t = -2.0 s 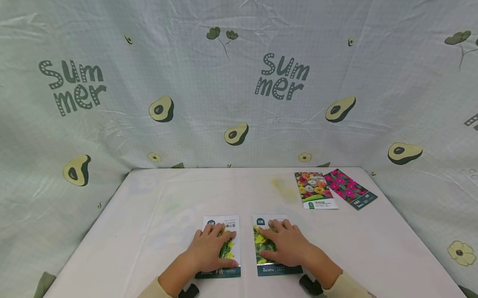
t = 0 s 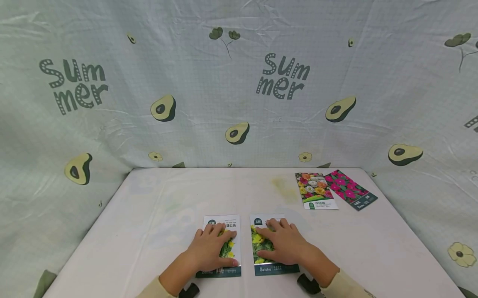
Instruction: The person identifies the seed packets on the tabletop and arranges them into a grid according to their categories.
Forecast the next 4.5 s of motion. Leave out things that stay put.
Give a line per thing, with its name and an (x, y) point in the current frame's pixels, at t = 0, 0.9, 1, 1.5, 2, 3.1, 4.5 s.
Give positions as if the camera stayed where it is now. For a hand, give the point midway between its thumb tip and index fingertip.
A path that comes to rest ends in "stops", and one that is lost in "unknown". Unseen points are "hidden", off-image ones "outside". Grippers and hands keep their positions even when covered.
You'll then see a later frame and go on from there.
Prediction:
multicolored flower seed packet: (316, 190) (316, 190) (316, 190) (316, 190) (316, 190) (315, 188) (304, 191)
right hand: (252, 242) (255, 234) (257, 231) (275, 207) (293, 192) (302, 189) (290, 192)

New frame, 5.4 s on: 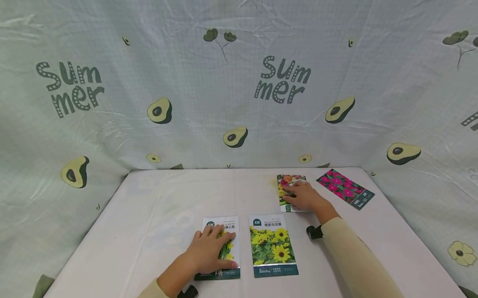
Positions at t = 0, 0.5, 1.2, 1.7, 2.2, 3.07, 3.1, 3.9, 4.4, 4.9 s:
multicolored flower seed packet: (294, 192) (289, 192) (283, 191) (279, 190) (274, 190) (269, 189) (269, 189) (262, 190) (258, 191) (253, 190)
right hand: (281, 192) (277, 192) (270, 191) unknown

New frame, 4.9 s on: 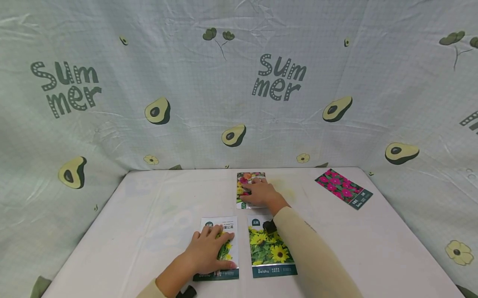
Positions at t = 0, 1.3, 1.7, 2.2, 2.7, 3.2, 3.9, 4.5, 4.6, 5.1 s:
multicolored flower seed packet: (252, 190) hidden (238, 190) (235, 190) (233, 190) (230, 191) (225, 192) (223, 191) stops

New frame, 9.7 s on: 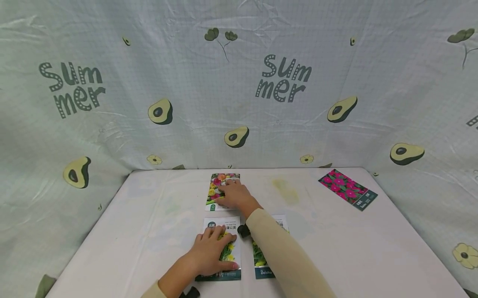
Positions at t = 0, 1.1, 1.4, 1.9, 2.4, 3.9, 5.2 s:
right hand: (213, 194) (216, 190) (218, 194) (216, 197) (220, 193) (271, 188) (338, 182)

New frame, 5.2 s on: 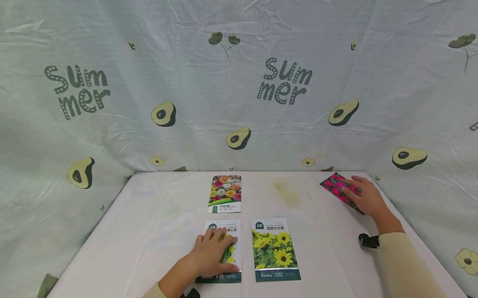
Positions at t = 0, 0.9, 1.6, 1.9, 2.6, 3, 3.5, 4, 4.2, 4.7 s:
dark seed packet with magenta flowers: (349, 192) (348, 192) (343, 195) (342, 196) (341, 195) (340, 195) (339, 195) (337, 197) stops
right hand: (340, 185) (336, 189) (333, 191) (333, 192) (330, 191) (327, 191) (324, 191) (322, 191) stops

